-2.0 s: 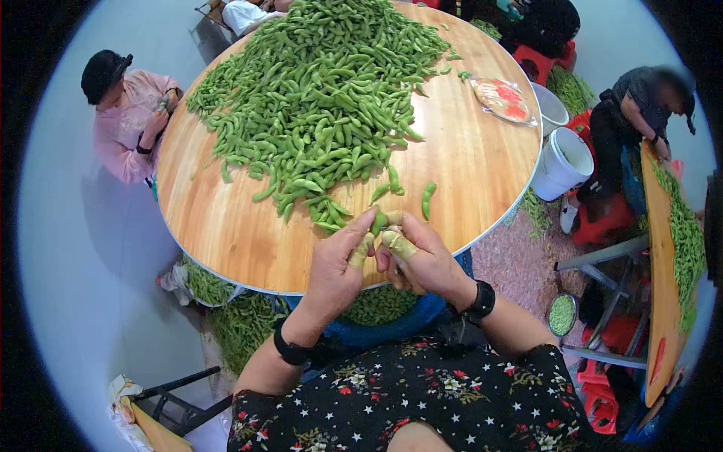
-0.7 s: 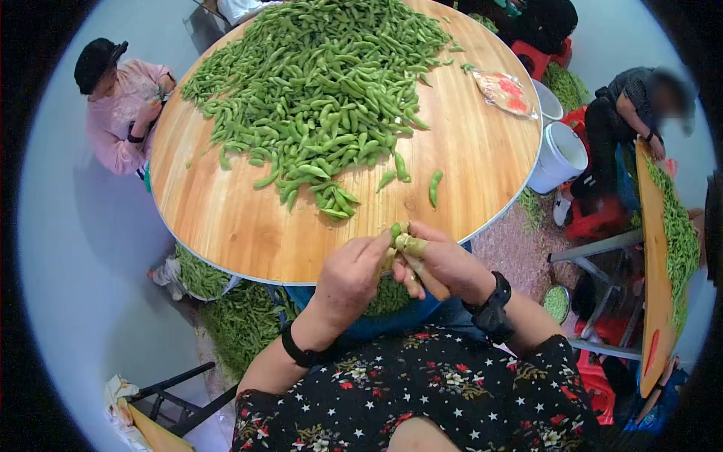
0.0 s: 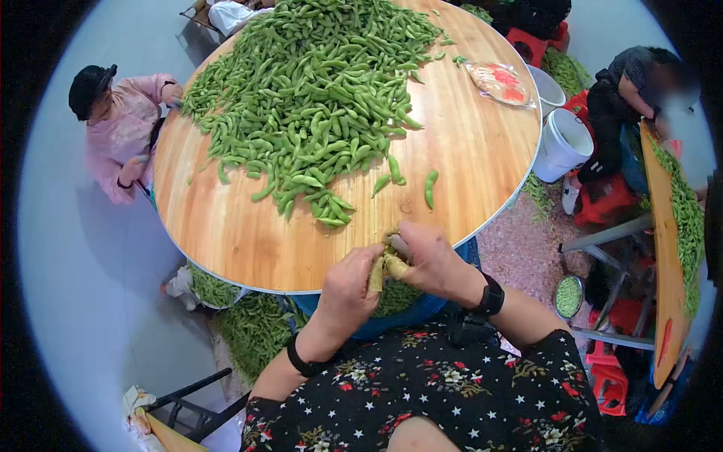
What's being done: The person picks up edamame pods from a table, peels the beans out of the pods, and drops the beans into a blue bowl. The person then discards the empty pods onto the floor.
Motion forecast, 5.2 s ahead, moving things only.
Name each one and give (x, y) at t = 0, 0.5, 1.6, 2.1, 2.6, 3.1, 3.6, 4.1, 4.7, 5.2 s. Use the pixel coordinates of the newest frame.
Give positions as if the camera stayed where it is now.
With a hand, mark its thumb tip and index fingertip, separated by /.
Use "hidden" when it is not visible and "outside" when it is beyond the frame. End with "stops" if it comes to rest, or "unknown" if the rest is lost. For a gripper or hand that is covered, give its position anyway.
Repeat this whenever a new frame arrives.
small paring knife: (399, 244) hidden (395, 237) (407, 261) (405, 238) (414, 227) (409, 267) (396, 272) (421, 270) (445, 269)
green edamame pod: hidden hidden (378, 228) (375, 230) (375, 245) (377, 247) (385, 268) (386, 291) hidden hidden
left hand: (376, 272)/(381, 248) (312, 279)/(312, 262) (367, 244)/(377, 213) (367, 246)/(367, 220) (366, 257)/(366, 241) (365, 264)/(367, 253) (370, 285)/(374, 280) (380, 307)/(370, 303) (349, 292)/(345, 281) (373, 271)/(368, 262)
right hand: (389, 259)/(396, 245) (395, 307)/(391, 300) (389, 241)/(387, 247) (383, 233)/(375, 238) (388, 248)/(393, 233) (394, 227)/(402, 227) (387, 255)/(386, 264) (382, 296)/(382, 292) (407, 286)/(401, 286) (427, 281)/(425, 281)

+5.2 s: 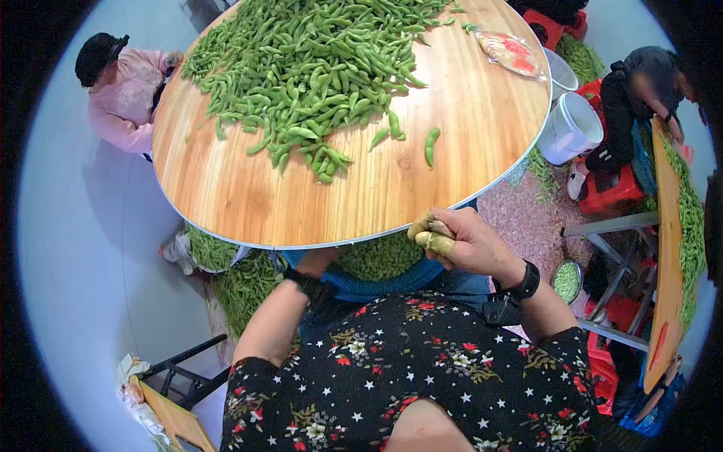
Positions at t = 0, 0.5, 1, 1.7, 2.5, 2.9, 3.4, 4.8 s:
small paring knife: (441, 228) (440, 208) (408, 162) (364, 107) (385, 153) (401, 161) (395, 194) (380, 159)
long curved edamame pod: (429, 147) (429, 147) (422, 145) (334, 116) hidden hidden hidden hidden
green edamame pod: hidden hidden hidden hidden (364, 144) (381, 151) (356, 164) (359, 169)
left hand: (366, 231)/(362, 221) (349, 277)/(350, 271) (288, 268)/(279, 236) (292, 124)/(294, 87) (350, 166)/(359, 138) (369, 173)/(376, 134) (341, 173)/(363, 155) (343, 191)/(348, 171)
right hand: (420, 239)/(419, 240) (420, 217)/(423, 225) (435, 136)/(431, 125) (352, 114)/(354, 104) (378, 159)/(373, 156) (395, 164)/(394, 169) (373, 166)/(357, 165) (361, 179)/(361, 162)

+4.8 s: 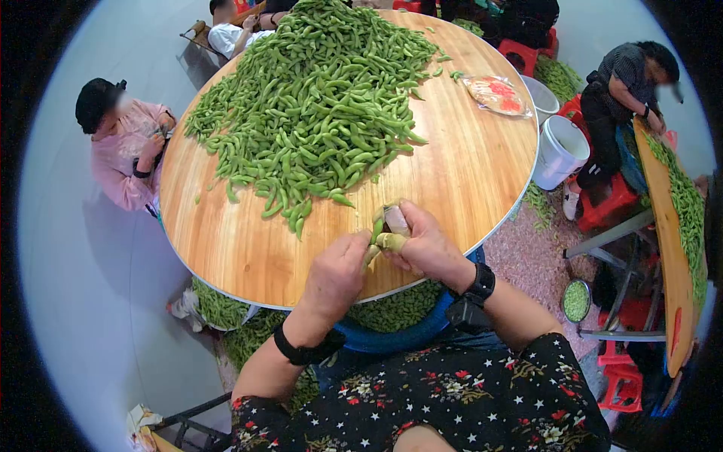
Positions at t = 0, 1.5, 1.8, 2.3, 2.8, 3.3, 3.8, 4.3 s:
small paring knife: (395, 220) hidden (412, 224) (404, 240) (397, 225) (390, 236) (386, 245) (382, 254)
green edamame pod: (377, 231) (378, 252) (385, 238) (376, 252) (366, 246) (363, 259) hidden hidden
left hand: (363, 252)/(368, 234) (372, 253)/(377, 238) (375, 244)/(384, 224) (372, 258)/(372, 244) (366, 250)/(358, 235) (359, 267)/(351, 267) (276, 351)/(266, 338) (301, 234)/(298, 225)
right hand: (380, 240)/(379, 224) (390, 260)/(381, 250) (398, 236)/(400, 225) (382, 256)/(386, 249) (372, 240)/(369, 242) (368, 252)/(364, 250) (372, 255)/(374, 245) (370, 266)/(367, 254)

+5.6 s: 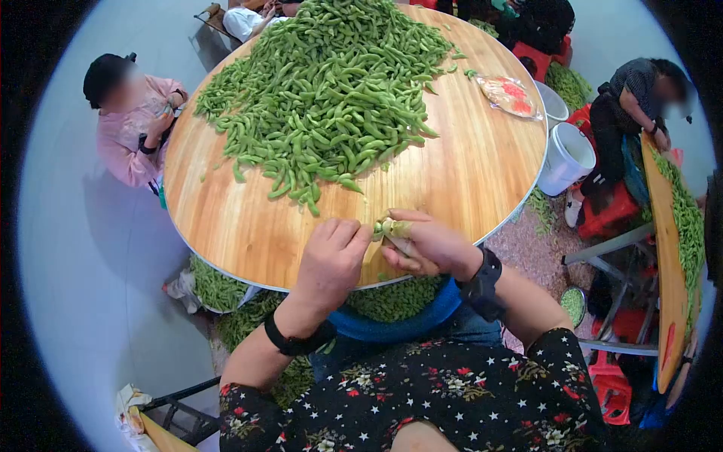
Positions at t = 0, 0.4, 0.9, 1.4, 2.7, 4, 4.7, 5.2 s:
small paring knife: (403, 246) (397, 215) (387, 217) (382, 222) (392, 239) (393, 213) hidden hidden
green edamame pod: (377, 231) (373, 231) (370, 239) (349, 250) hidden hidden hidden hidden
green edamame pod: hidden hidden hidden hidden (369, 205) (371, 217) (327, 236) hidden
left hand: (359, 243)/(368, 233) (361, 244)/(368, 228) (356, 257)/(365, 238) (341, 264)/(344, 250) (357, 225)/(367, 195) (354, 236)/(363, 217) (312, 248)/(319, 233) (224, 300)/(220, 290)
right hand: (386, 227)/(380, 239) (377, 229)/(380, 226) (373, 238)/(371, 232) (374, 237)/(371, 230) (380, 217)/(369, 218) (379, 225)/(386, 208) (374, 242)/(370, 228) (382, 300)/(383, 290)

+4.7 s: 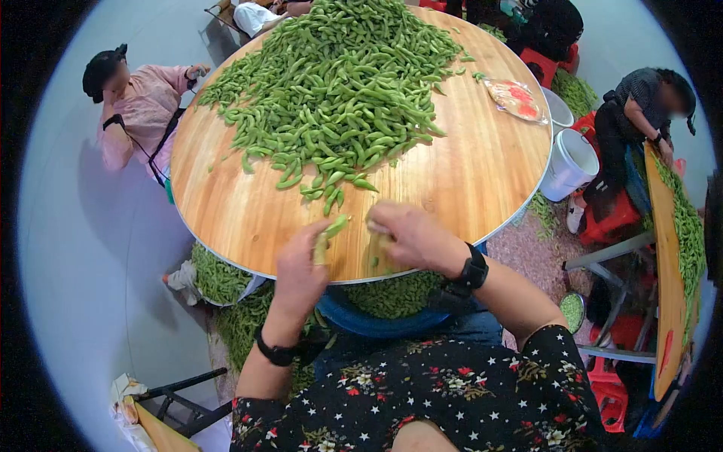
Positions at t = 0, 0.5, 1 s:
left hand: (320, 238)/(327, 223) (228, 288)/(224, 278) (337, 201)/(337, 183)
right hand: (381, 235)/(378, 220) (388, 291)/(389, 282) (402, 234)/(391, 227)

